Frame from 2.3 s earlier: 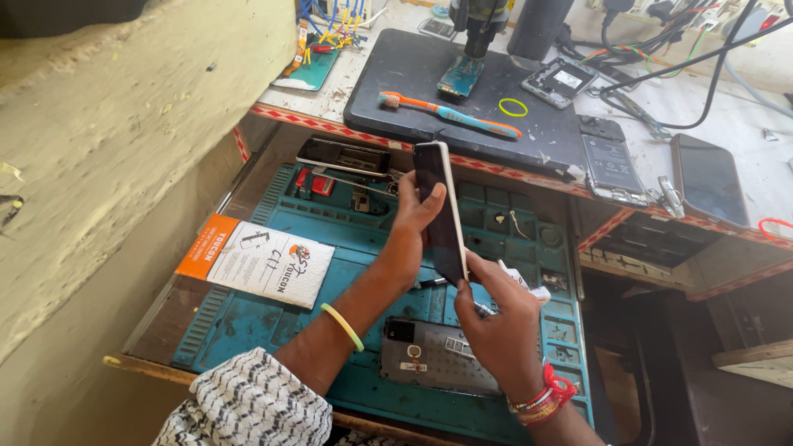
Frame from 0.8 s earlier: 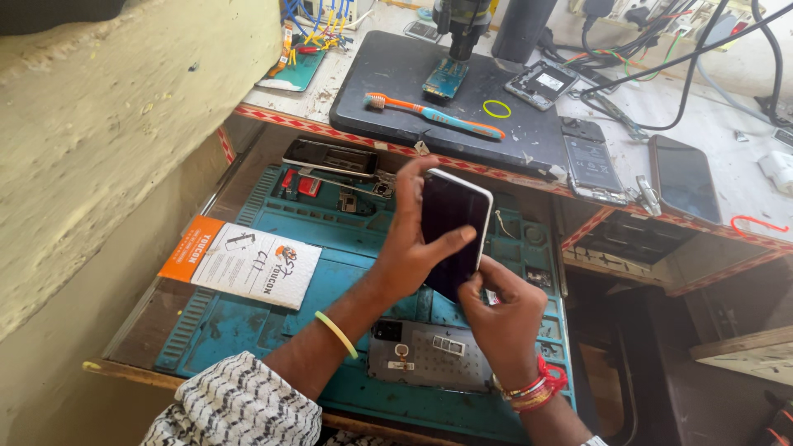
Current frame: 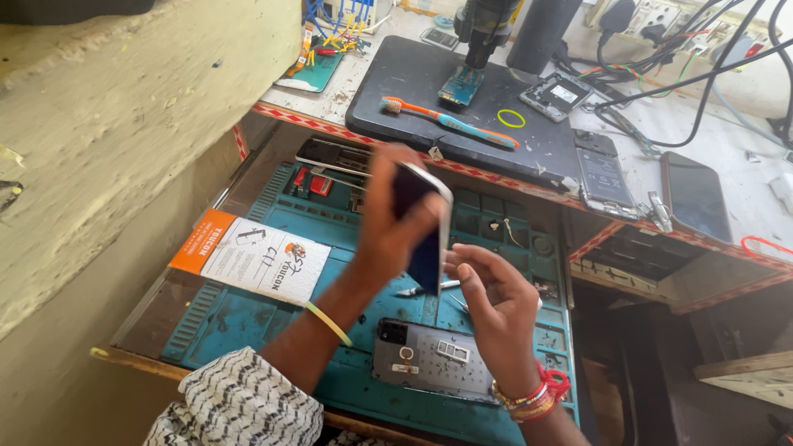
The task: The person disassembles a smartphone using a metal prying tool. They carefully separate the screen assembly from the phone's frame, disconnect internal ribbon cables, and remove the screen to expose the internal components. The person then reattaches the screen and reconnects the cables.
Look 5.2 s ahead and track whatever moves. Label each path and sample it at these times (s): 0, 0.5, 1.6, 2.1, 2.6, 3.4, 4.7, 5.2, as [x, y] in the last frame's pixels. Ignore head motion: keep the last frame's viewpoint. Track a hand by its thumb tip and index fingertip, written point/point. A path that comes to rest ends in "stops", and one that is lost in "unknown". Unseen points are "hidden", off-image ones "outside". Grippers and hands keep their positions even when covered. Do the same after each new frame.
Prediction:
smartphone body with black screen: [421, 227] [394, 229] [426, 249] [422, 245] [430, 248] [441, 258] [415, 246] [419, 247]
white phone frame: [432, 227] [401, 227] [439, 247] [435, 242] [440, 246] [451, 253] [425, 248] [425, 250]
silver metal prying tool: [434, 286] [449, 276] [483, 267] stops
left hand: [436, 204]/[419, 171] [374, 157]/[378, 157] [443, 220]/[426, 187] [428, 209]/[413, 186] [431, 213]/[422, 192] [451, 229]/[434, 195] [416, 203]/[412, 137] [421, 199]/[414, 139]
right hand: [462, 271]/[457, 251] [443, 286]/[441, 277] [449, 278]/[442, 259] [440, 248]/[439, 235] [449, 246]/[447, 213] [464, 229]/[459, 229] [411, 257]/[463, 180] [402, 302]/[442, 236]

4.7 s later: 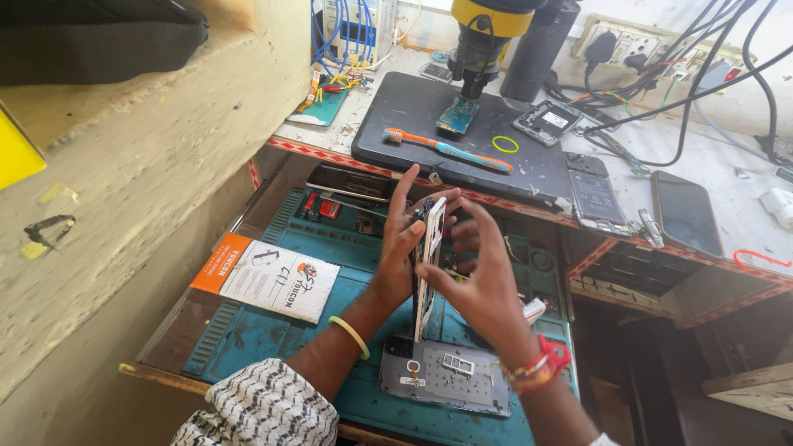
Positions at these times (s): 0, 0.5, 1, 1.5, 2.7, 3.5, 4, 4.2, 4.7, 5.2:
smartphone body with black screen: [420, 264] [424, 265] [423, 259] [411, 253] [386, 238] [391, 259] [429, 262] [445, 253] [449, 248] [450, 248]
white phone frame: [430, 266] [431, 268] [434, 267] [453, 259] [583, 263] [442, 375] stops
left hand: [420, 224]/[415, 165] [424, 220]/[417, 166] [424, 224]/[415, 165] [387, 205]/[389, 160] [345, 176]/[406, 157] [362, 192]/[412, 175] [407, 196]/[435, 180] [420, 201]/[428, 179] [420, 202]/[477, 219] [423, 212]/[464, 203]
right hand: [417, 273]/[463, 203] [410, 316]/[445, 254] [412, 316]/[434, 255] [422, 308]/[454, 246] [605, 314]/[577, 265] [461, 406]/[467, 321] [441, 286]/[436, 271] [453, 281]/[454, 258] [460, 275]/[462, 249] [489, 262]/[495, 244]

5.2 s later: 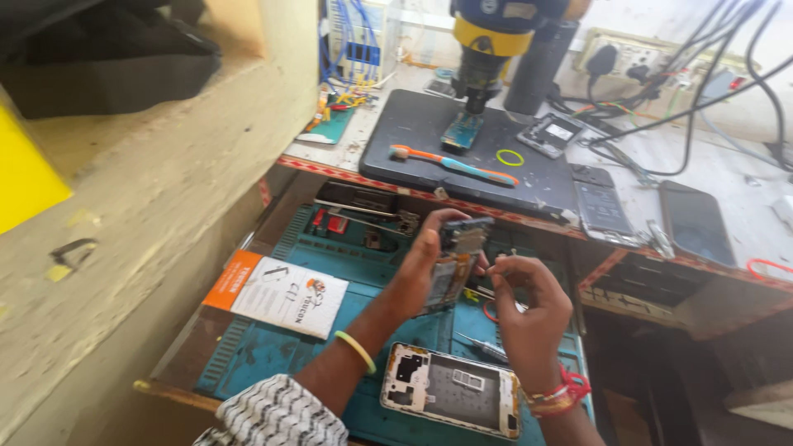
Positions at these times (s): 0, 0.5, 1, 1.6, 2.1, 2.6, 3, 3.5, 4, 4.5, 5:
smartphone body with black screen: [456, 263] [476, 264] [478, 268] [428, 250] [431, 249] [418, 247] stops
left hand: [428, 229]/[468, 219] [452, 244]/[485, 225] [461, 255]/[489, 230] [368, 201]/[441, 200] [381, 202]/[458, 187] [382, 215]/[419, 191] [374, 220]/[415, 190] [374, 220]/[411, 191] [378, 222]/[413, 191] [394, 237]/[417, 191] [394, 240]/[417, 192]
right hand: [495, 276]/[500, 258] [491, 276]/[504, 257] [497, 273]/[513, 252] [466, 291]/[458, 275] [458, 296]/[446, 286] [454, 291]/[455, 281] [450, 295]/[450, 285] stops

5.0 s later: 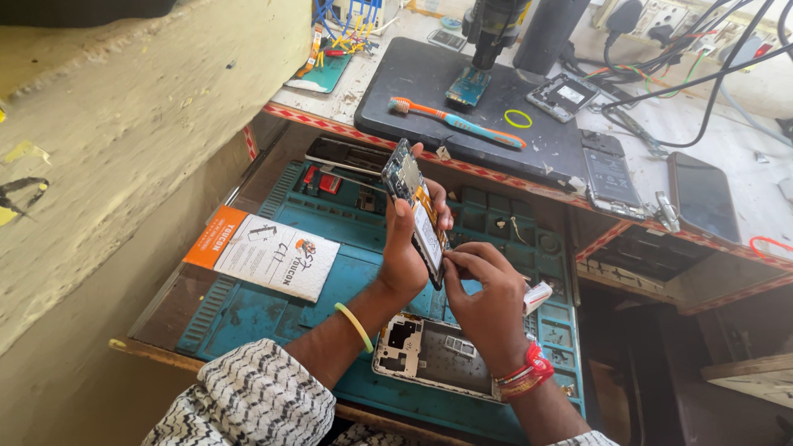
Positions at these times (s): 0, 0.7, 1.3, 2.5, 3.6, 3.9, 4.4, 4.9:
left hand: [391, 201]/[417, 149] [392, 198]/[421, 149] [374, 165]/[431, 172] [390, 169]/[437, 189] [392, 167]/[428, 178] [393, 167]/[428, 177] [390, 166]/[429, 177] [387, 165]/[439, 179]
right hand: [446, 262]/[446, 251] [446, 266]/[446, 255] [445, 269]/[444, 258] [438, 276]/[436, 264] [437, 275]/[438, 265] [436, 275]/[439, 267] [445, 272]/[443, 262] [440, 273]/[443, 262]

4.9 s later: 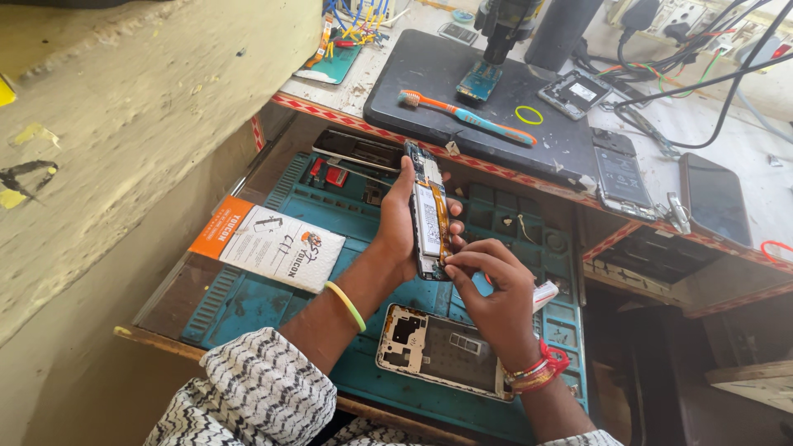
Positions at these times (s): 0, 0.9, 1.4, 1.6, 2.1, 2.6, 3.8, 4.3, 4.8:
left hand: [397, 158]/[449, 174] [405, 153]/[481, 166] [403, 153]/[471, 165] [405, 155]/[470, 170] [410, 160]/[472, 174] stops
right hand: [448, 269]/[451, 257] [463, 262]/[466, 256] [443, 273]/[478, 237] [445, 271]/[478, 233] [457, 263]/[480, 238] [458, 268]/[461, 264] [445, 273]/[470, 273] [449, 269]/[475, 259] [448, 270]/[473, 255]

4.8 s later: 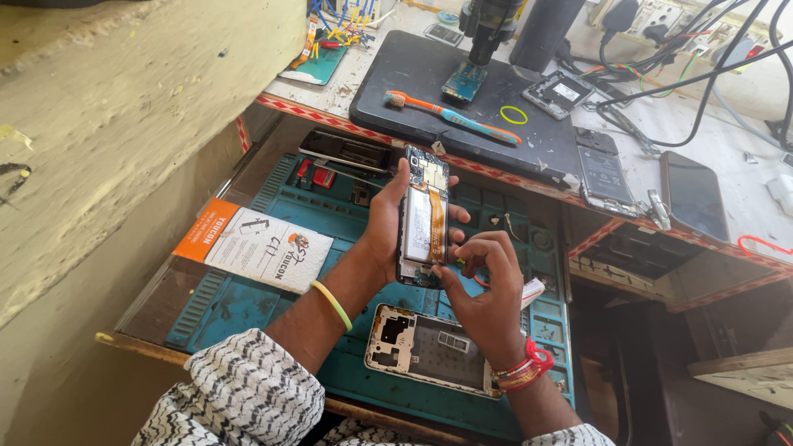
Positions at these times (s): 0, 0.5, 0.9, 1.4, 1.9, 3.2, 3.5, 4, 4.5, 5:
smartphone body with black screen: [424, 218] [424, 218] [424, 218] [426, 219] [423, 204] [423, 219] [428, 233] [426, 236] [435, 240] [436, 242]
silver metal prying tool: hidden hidden hidden hidden hidden [474, 258] [477, 260] [534, 204] [556, 214] [564, 227]
left hand: [396, 160]/[455, 177] [400, 161]/[457, 177] [398, 162]/[456, 176] [400, 162]/[457, 177] [450, 190]/[426, 150] [392, 156]/[458, 172] [411, 166]/[472, 191] [397, 158]/[473, 197] [410, 162]/[477, 205] [417, 165]/[482, 208]
right hand: [435, 270]/[459, 254] [439, 263]/[461, 251] [427, 275]/[459, 247] [432, 272]/[462, 246] [439, 266]/[458, 240] [469, 264]/[473, 244] [470, 262]/[469, 255] [546, 188]/[591, 145] [535, 196]/[510, 184] [520, 207]/[519, 201]

